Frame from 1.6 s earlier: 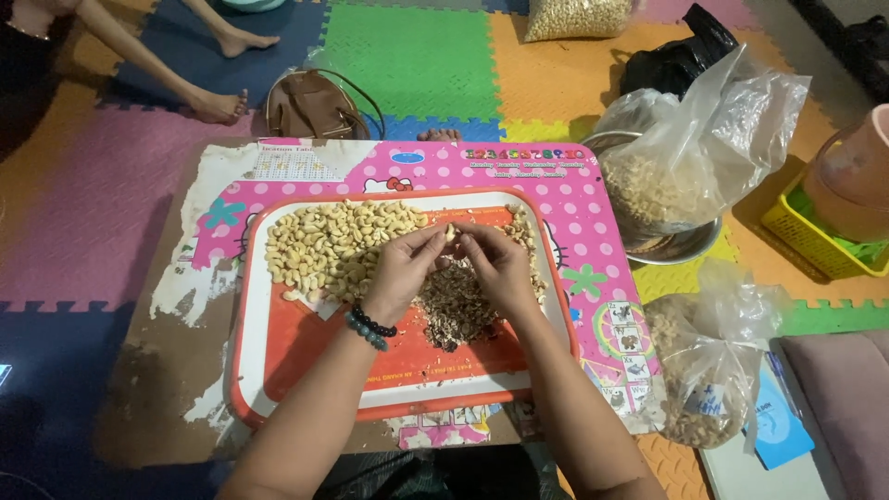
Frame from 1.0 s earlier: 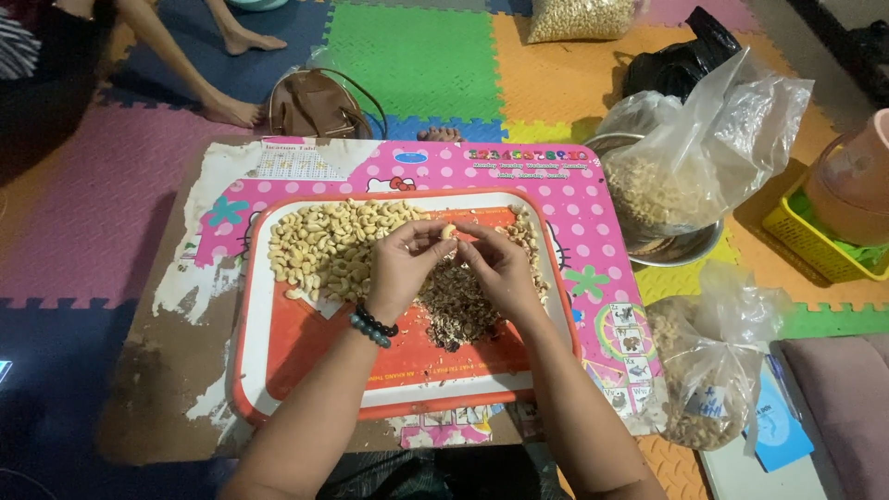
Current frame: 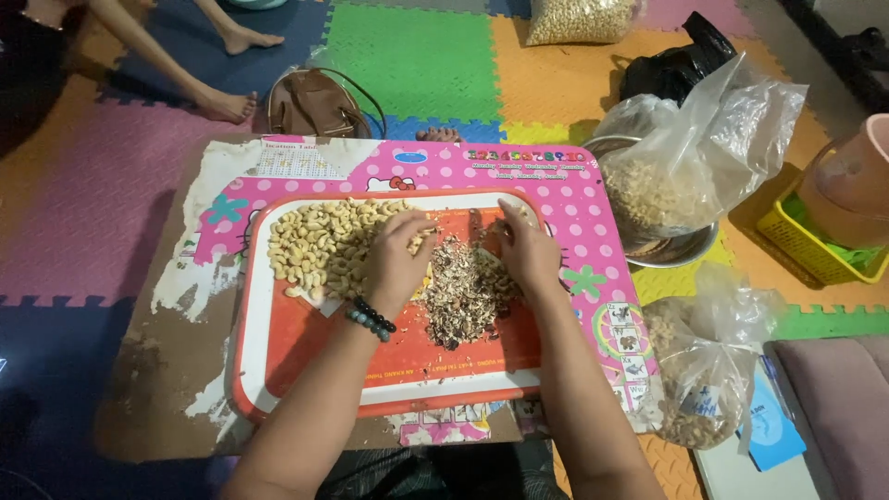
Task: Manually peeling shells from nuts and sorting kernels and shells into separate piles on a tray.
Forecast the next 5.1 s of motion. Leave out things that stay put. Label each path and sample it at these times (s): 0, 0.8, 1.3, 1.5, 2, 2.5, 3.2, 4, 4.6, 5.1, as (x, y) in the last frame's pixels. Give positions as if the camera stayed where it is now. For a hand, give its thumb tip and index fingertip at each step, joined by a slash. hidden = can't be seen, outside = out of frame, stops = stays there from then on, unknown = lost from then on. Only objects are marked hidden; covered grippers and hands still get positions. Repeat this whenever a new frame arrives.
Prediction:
small dark peeling knife: (506, 229) (487, 234) (468, 235) (465, 236) (463, 240) (461, 240) (515, 221) (496, 218) (501, 218) (496, 227)
cashew nut: hidden (465, 242) (450, 226) (450, 226) (448, 228) (448, 229) hidden hidden hidden hidden
left hand: (434, 237)/(436, 224) (462, 245)/(462, 229) (447, 233)/(432, 200) (448, 235)/(437, 206) (447, 236)/(440, 212) (448, 240)/(436, 206) (427, 239)/(430, 212) (465, 238)/(461, 221) (448, 226)/(451, 220) (453, 233)/(454, 225)
right hand: (498, 233)/(501, 202) (473, 241)/(474, 208) (464, 246)/(458, 221) (460, 248)/(454, 221) (460, 251)/(454, 233) (465, 244)/(453, 233) (502, 220)/(503, 200) (472, 223)/(487, 191) (480, 220)/(491, 186) (462, 237)/(486, 195)

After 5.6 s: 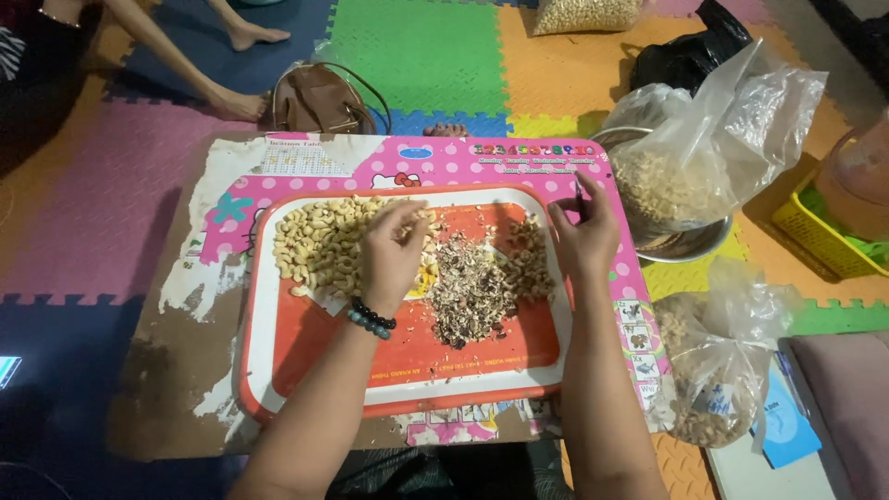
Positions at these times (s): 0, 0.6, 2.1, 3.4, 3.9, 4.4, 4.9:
small dark peeling knife: (581, 204) (533, 220) (466, 235) (471, 236) (469, 237) stops
left hand: (422, 219)/(422, 201) (435, 246)/(456, 221) (447, 232)/(447, 224) (458, 239)/(452, 225) (457, 243)/(450, 225) (455, 241)/(448, 225) (447, 238)/(443, 213)
right hand: (554, 208)/(582, 173) (527, 226)/(533, 184) (462, 242)/(458, 217) (467, 237)/(462, 221) (464, 236)/(458, 225) (463, 239)/(459, 229) (459, 242)/(456, 224)

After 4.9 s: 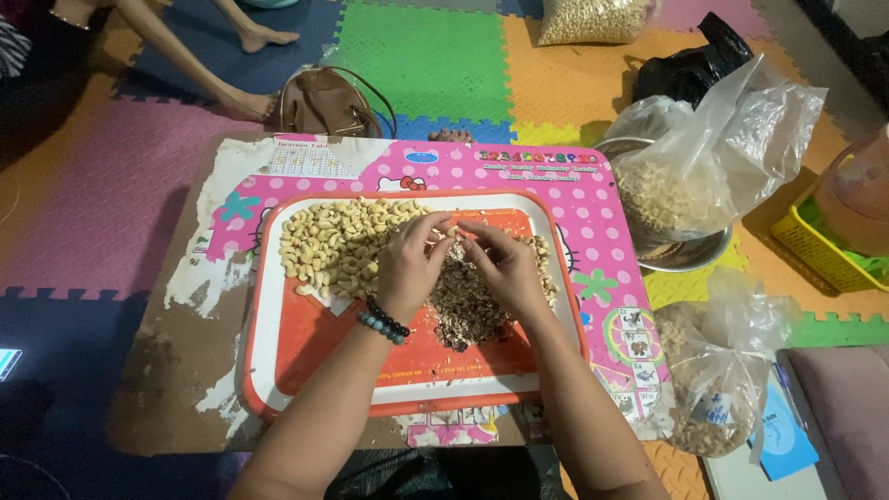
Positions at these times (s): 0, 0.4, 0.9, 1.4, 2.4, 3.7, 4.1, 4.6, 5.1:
small dark peeling knife: (467, 236) (469, 239) (475, 234) (517, 215) (476, 232) (508, 229) (491, 235) (470, 234) (470, 233)
cashew nut: hidden hidden hidden hidden hidden hidden (467, 242) (451, 225) (456, 226)
left hand: (450, 238)/(448, 214) (451, 240)/(446, 216) (452, 236)/(456, 221) (463, 273)/(474, 267) (453, 236)/(457, 223) (450, 247)/(454, 234) (459, 247)/(465, 234) (446, 229)/(450, 218) (452, 229)/(452, 222)
right hand: (463, 242)/(461, 224) (468, 241)/(460, 228) (475, 235)/(469, 223) (517, 212)/(511, 198) (473, 237)/(468, 218) (507, 239)/(504, 203) (470, 249)/(482, 203) (467, 242)/(459, 218) (467, 244)/(462, 217)

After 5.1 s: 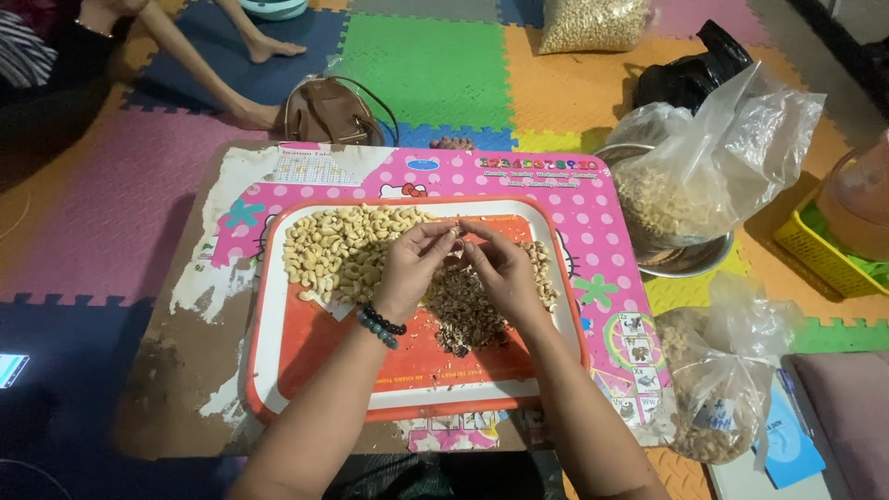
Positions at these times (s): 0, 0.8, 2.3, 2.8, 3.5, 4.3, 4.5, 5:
left hand: (454, 234)/(454, 227) (457, 238)/(455, 233) (440, 240)/(446, 233) (444, 240)/(450, 239) (444, 239)/(446, 232) (450, 244)/(452, 239) (443, 240)/(449, 233) (446, 237)/(454, 246)
right hand: (468, 248)/(463, 221) (465, 245)/(455, 230) (457, 255)/(455, 233) (466, 249)/(455, 243) (465, 252)/(459, 226) (467, 248)/(458, 236) (464, 249)/(457, 232) (460, 252)/(450, 234)

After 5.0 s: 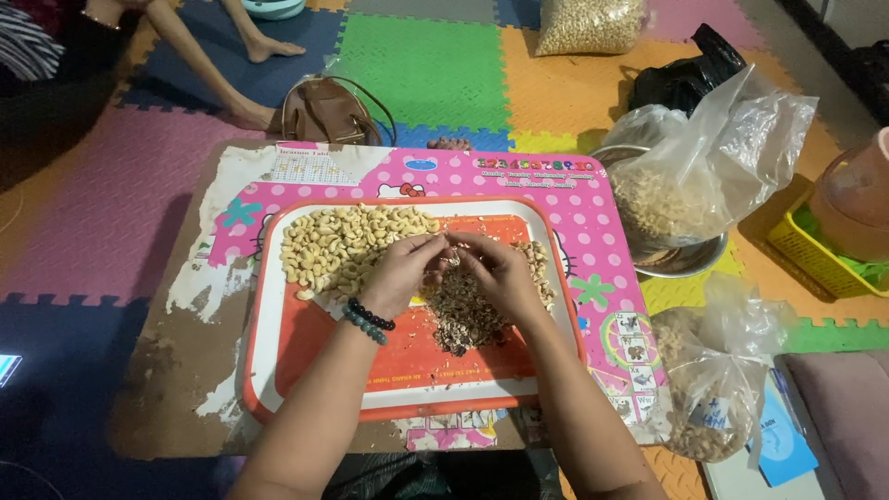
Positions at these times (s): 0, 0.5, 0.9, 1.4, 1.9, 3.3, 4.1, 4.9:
small dark peeling knife: (463, 247) (464, 247) (465, 246) (465, 247) (463, 248) (557, 232) (538, 232) (492, 235)
left hand: (444, 236)/(452, 245) (446, 238)/(449, 244) (448, 239)/(451, 244) (450, 241)/(451, 246) (449, 237)/(451, 245) (416, 233)/(425, 222) (460, 257)/(479, 239) (463, 246)/(457, 239)
right hand: (458, 251)/(448, 233) (456, 255)/(448, 235) (465, 250)/(454, 235) (465, 253)/(454, 237) (464, 250)/(454, 237) (546, 238)/(557, 204) (515, 245)/(534, 203) (465, 248)/(481, 207)

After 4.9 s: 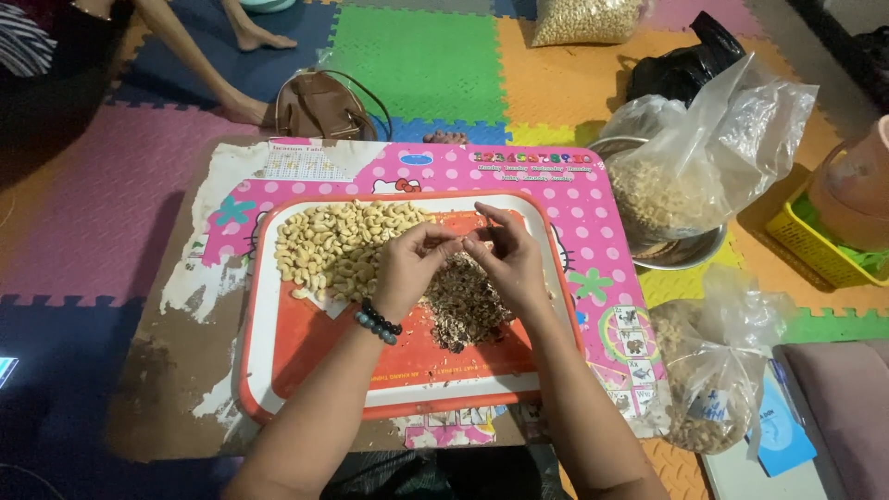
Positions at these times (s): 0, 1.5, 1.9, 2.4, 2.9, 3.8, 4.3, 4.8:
small dark peeling knife: (489, 232) (497, 234) (491, 237) (493, 233) (502, 234) (473, 237) stops
cashew nut: (461, 243) (461, 243) (463, 246) (464, 242) (462, 243) (451, 227) stops
right hand: (462, 245)/(477, 204) (461, 244)/(495, 189) (462, 252)/(480, 198) (465, 245)/(493, 191) (471, 240)/(496, 189) (467, 243)/(464, 209) (463, 246)/(460, 218) (465, 248)/(462, 225)

